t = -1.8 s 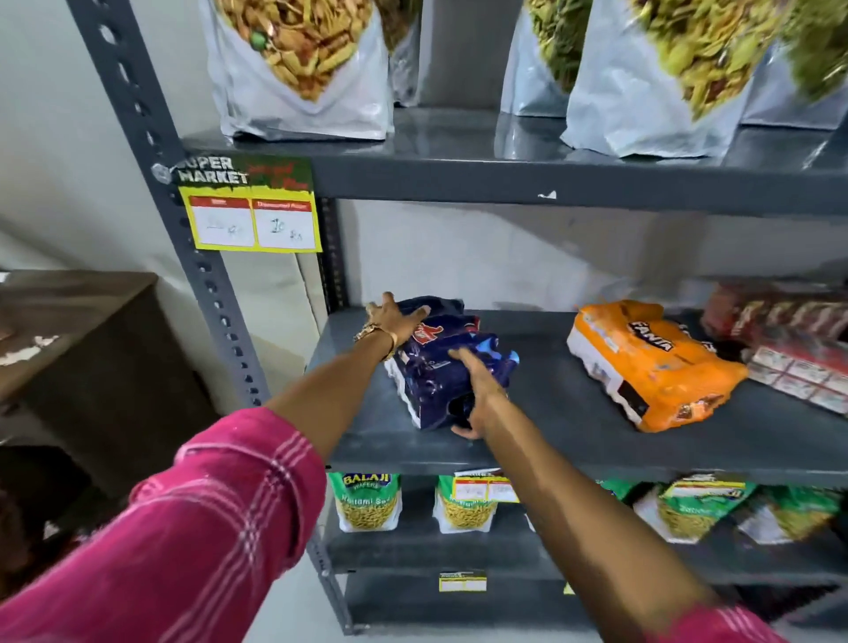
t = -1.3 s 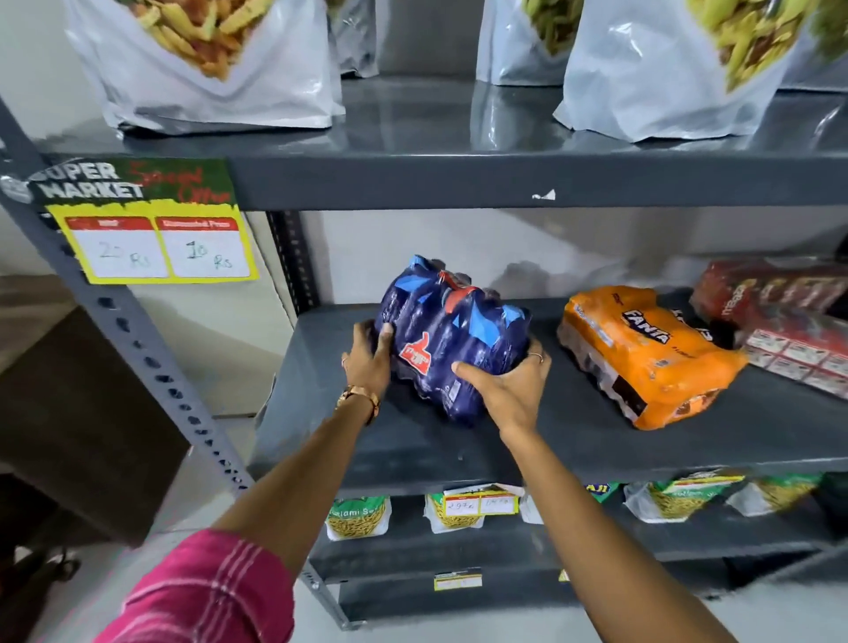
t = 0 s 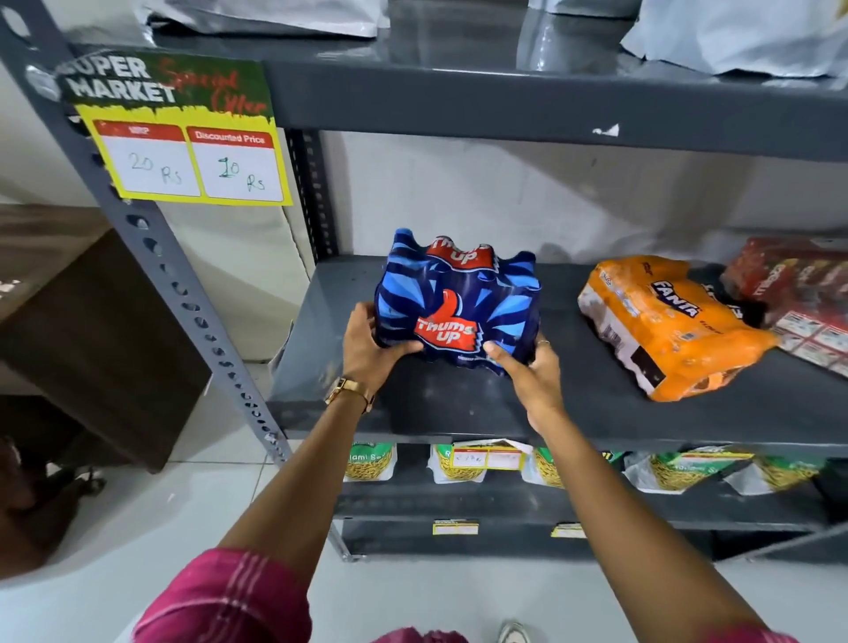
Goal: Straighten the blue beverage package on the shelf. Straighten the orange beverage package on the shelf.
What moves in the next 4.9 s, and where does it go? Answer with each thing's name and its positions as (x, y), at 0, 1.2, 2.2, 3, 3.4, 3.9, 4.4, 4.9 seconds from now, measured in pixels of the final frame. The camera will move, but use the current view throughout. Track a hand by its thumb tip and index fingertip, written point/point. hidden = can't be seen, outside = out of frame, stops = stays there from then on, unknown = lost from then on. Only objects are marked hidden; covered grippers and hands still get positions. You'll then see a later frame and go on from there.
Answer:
blue Thums Up bottle pack: (457, 302) (420, 343) (320, 351) stops
orange Fanta bottle pack: (673, 327) (673, 327) (685, 323) (697, 306) (681, 320) (693, 338) (712, 359) (704, 361)
left hand: (424, 344)/(385, 310) (396, 401)/(346, 367) (684, 279)/(628, 258) (752, 377)/(653, 294) (639, 340)/(614, 334) (664, 390)/(619, 354) (676, 414)/(630, 380) outside
right hand: (485, 349)/(506, 334) (485, 398)/(499, 370) (731, 316)/(726, 343) (827, 315)/(725, 332) (732, 361)/(737, 334) (744, 378)/(746, 360) (772, 406)/(770, 382) outside

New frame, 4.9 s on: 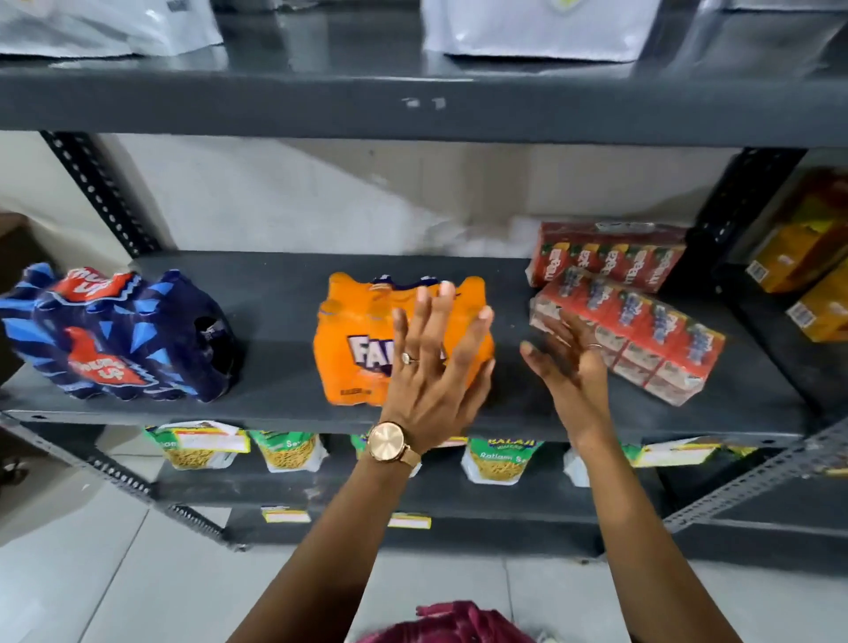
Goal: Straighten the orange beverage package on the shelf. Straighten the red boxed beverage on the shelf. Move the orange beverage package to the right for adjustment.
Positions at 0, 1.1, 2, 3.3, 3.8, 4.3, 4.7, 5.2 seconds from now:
red Maaza carton pack: (628, 334) (596, 327) (569, 315) (609, 361) (610, 360) (617, 368) (643, 366) (643, 366)
left hand: (491, 358)/(480, 306) (575, 308)/(560, 288) (538, 352)/(520, 340) (602, 395)/(571, 375) (619, 402)/(562, 368) (603, 404)/(561, 376) (652, 413)/(573, 345) (378, 406)/(326, 352)
right hand: (523, 351)/(550, 313) (704, 352)/(709, 312) (683, 362)/(693, 338) (731, 395)/(736, 381) (717, 396)/(723, 383) (730, 404)/(730, 391) (757, 414)/(813, 377) (434, 404)/(473, 355)

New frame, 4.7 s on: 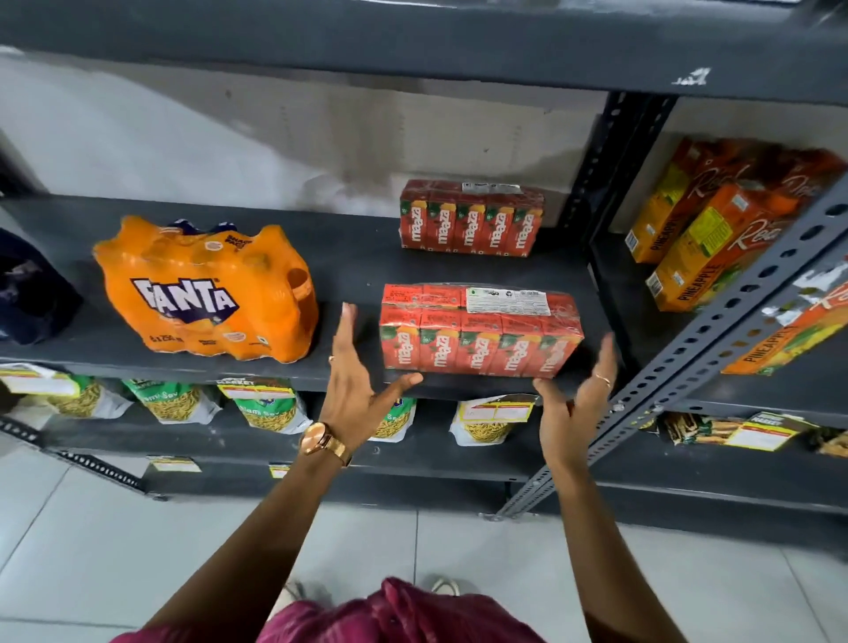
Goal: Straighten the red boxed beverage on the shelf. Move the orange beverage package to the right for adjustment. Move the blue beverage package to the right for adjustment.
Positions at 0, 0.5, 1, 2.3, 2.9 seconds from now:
blue Thums Up bottle pack: (32, 289) (32, 289) (32, 289) (118, 279) (132, 275)
orange Fanta bottle pack: (207, 292) (217, 292) (213, 291) (166, 295) (166, 295)
left hand: (424, 368)/(355, 299) (184, 356)/(137, 301) (166, 352)/(139, 321) outside outside
right hand: (539, 374)/(597, 340) (217, 354)/(284, 309) (242, 349)/(286, 320) outside/(2, 313) outside/(13, 312)

